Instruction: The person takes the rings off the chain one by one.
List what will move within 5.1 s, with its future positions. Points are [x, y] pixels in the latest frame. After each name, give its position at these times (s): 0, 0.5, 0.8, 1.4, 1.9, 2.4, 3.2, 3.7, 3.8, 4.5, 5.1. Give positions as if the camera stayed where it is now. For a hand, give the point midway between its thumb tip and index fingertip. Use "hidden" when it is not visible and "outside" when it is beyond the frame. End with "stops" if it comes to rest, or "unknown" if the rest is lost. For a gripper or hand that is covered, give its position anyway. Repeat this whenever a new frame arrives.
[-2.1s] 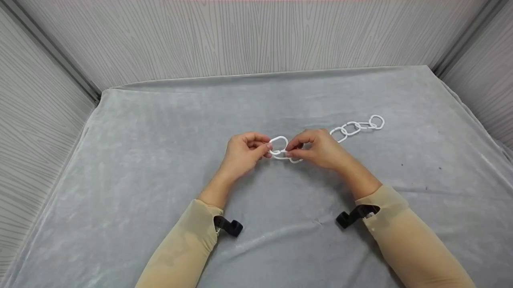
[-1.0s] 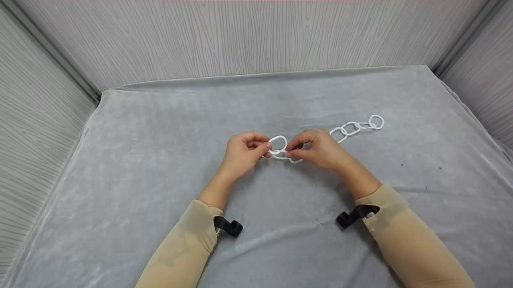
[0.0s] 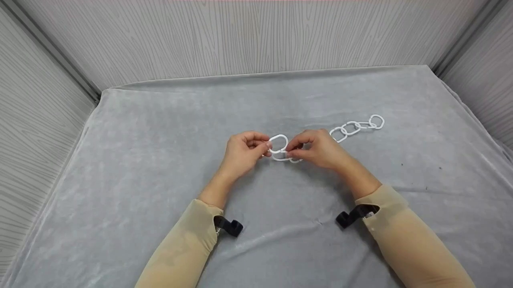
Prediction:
white plastic ring: [277, 144] [271, 137] [259, 130] [246, 129] [243, 132] [243, 134] stops
left hand: [268, 139] [260, 133] [249, 126] [236, 126] [234, 129] [234, 131] [233, 133] [233, 133] [233, 133] [233, 133] [230, 131]

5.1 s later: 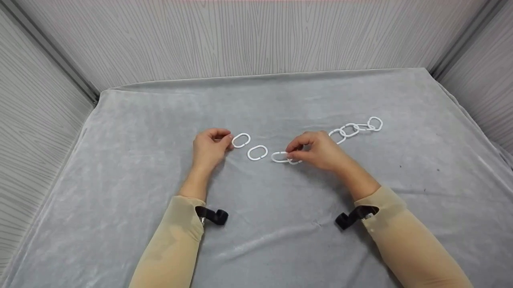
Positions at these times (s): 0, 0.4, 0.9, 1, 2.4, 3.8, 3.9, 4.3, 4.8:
left hand: [229, 132] [229, 127] [239, 125] [241, 125] [271, 144] stops
right hand: [284, 151] [284, 149] [284, 148] [284, 148] [285, 145] [285, 146] [285, 146] [288, 141] [294, 136]

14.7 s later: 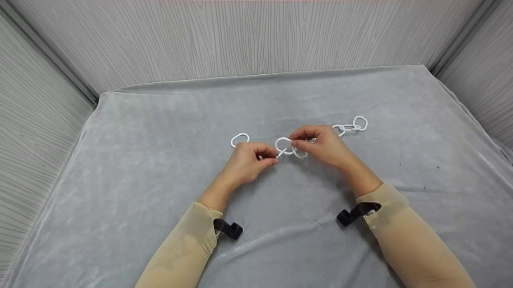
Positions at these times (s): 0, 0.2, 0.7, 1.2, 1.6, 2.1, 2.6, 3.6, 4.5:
white plastic ring: [280, 155] [280, 155] [280, 155] [280, 156] [280, 156] [279, 156] [277, 155] [251, 136] [228, 132]
left hand: [275, 156] [275, 156] [275, 156] [275, 159] [275, 158] [275, 160] [273, 155] [241, 131] [219, 128]

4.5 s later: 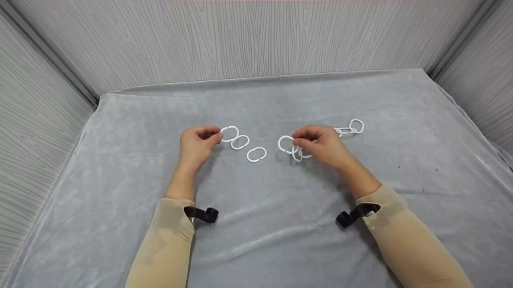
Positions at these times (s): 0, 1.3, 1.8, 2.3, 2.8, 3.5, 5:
left hand: [219, 130] [213, 133] [213, 133] [212, 133] [212, 129] [250, 133] [274, 148]

